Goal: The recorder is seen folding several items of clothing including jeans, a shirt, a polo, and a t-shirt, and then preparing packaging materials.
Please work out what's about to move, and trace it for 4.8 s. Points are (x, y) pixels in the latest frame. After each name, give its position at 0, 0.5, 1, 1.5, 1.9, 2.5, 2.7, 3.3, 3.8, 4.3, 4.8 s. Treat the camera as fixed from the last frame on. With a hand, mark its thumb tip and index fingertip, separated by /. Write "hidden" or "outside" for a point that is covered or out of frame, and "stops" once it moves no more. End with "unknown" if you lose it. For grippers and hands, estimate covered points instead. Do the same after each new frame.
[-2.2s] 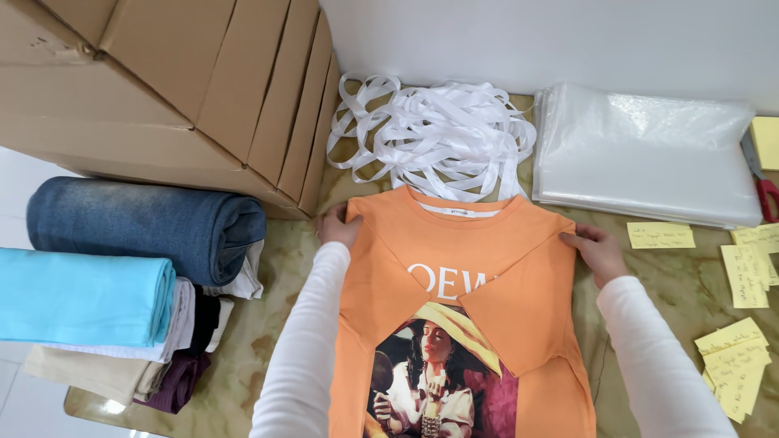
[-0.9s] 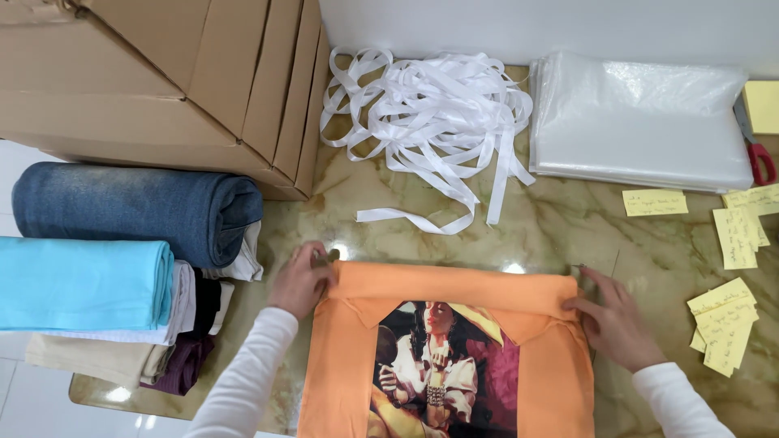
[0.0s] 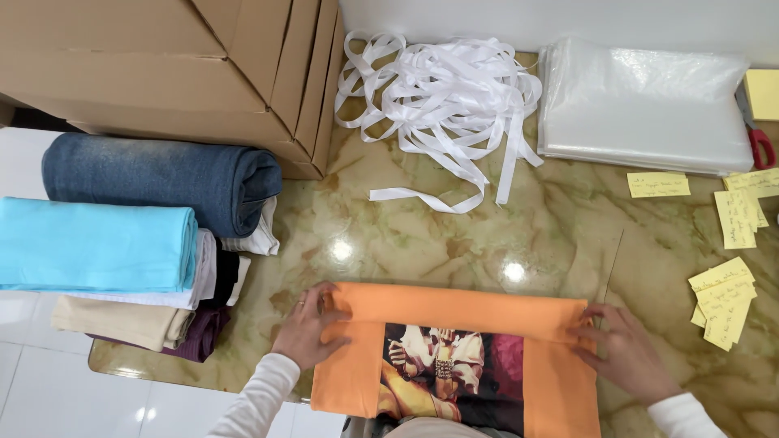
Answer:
orange printed t-shirt: (454, 355) (452, 360) (450, 365) (449, 369) (448, 365) (445, 355) (449, 362) (450, 366) (447, 375) (427, 384) (443, 392)
left hand: (342, 336)/(347, 315) (354, 302)/(348, 280) (335, 336)/(340, 318) (339, 320)/(335, 297) (327, 349)/(330, 331) (325, 351)/(333, 335) (334, 371)/(329, 354) (323, 362)/(334, 347) (426, 375)/(421, 335) (314, 371)/(302, 343) (318, 394)/(308, 379)
right hand: (574, 346)/(568, 324) (567, 312)/(565, 286) (571, 354)/(564, 326) (565, 327)/(568, 306) (564, 361)/(567, 334) (568, 367)/(557, 336) (557, 385)/(559, 352) (562, 395)/(554, 365) (430, 376)/(437, 346) (548, 384)/(562, 355) (438, 397)/(439, 368)

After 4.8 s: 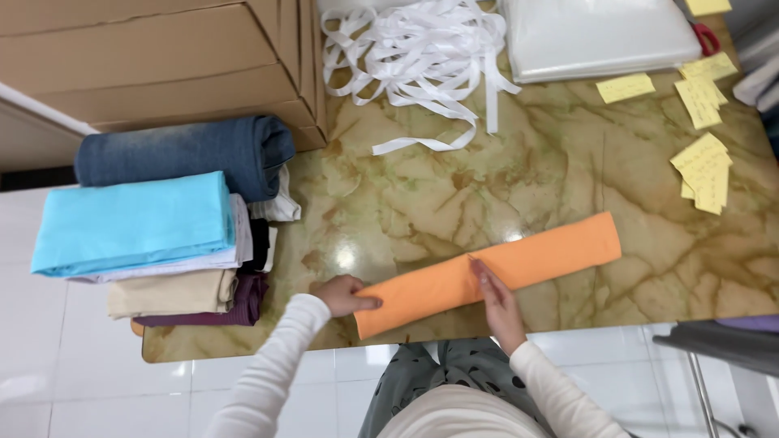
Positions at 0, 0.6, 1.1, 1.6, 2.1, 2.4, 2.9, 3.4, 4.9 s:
orange printed t-shirt: (487, 274) (547, 275) (562, 255) (549, 255) (476, 257) (357, 243) (139, 126) (181, 172) (187, 187)
left hand: (378, 304)/(364, 302) (602, 237)/(587, 254) (586, 190)/(586, 210) (503, 258)/(488, 265) (440, 273)/(413, 280) (279, 272)/(263, 270) outside/(14, 134) (66, 175)/(48, 185) (586, 255)/(582, 249)
right hand: (484, 278)/(477, 262) (500, 285)/(485, 280) (546, 283)/(532, 289) (591, 209)/(620, 183) (508, 221)/(506, 226) (398, 201)/(395, 201) (173, 99)/(185, 98) (215, 148)/(230, 148) (765, 279)/(752, 273)

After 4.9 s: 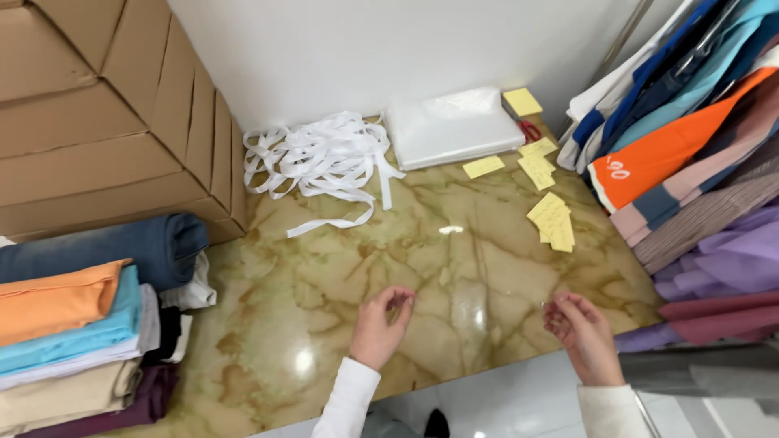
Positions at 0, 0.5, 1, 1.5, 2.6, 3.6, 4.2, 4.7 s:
bunch of yellow written notes: (551, 221) (551, 221) (538, 228) (533, 210) (511, 148) stops
stack of clear plastic bags: (453, 128) (453, 128) (453, 128) (453, 128) (453, 128) (434, 135) (437, 126) (436, 121)
left hand: (408, 300)/(407, 296) (413, 262)/(413, 261) (457, 203)/(453, 199) (468, 177)/(469, 177) (495, 167)/(486, 174) (389, 151)/(386, 155) (393, 153)/(385, 150) (397, 149)/(391, 146)
right hand: (565, 300)/(557, 297) (555, 266)/(552, 264) (542, 223)/(584, 237) (532, 210)/(550, 206) (502, 169)/(503, 175) (487, 118)/(493, 117) (492, 118)/(493, 113) (490, 117)/(494, 110)

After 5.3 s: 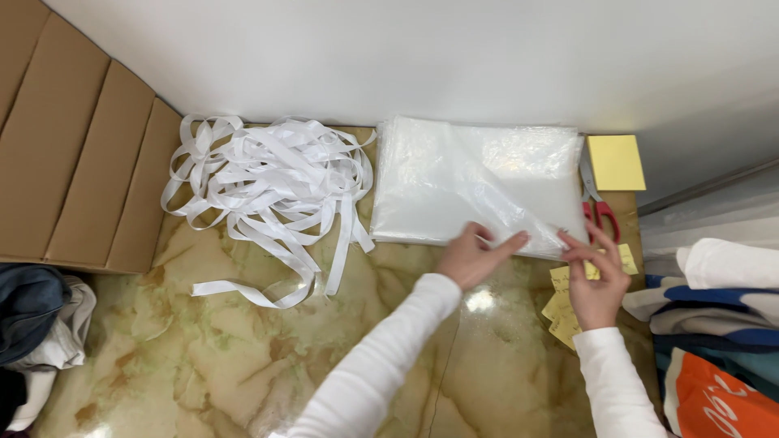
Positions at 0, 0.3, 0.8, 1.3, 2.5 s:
single clear plastic bag: (493, 195) (475, 220) (395, 309) (316, 399) (405, 420)
left hand: (520, 237)/(484, 236) (493, 258)/(494, 284) (462, 363)/(467, 376) outside outside
right hand: (570, 251)/(563, 253) (566, 286)/(565, 272) (497, 258)/(467, 231) (492, 235)/(479, 197) outside

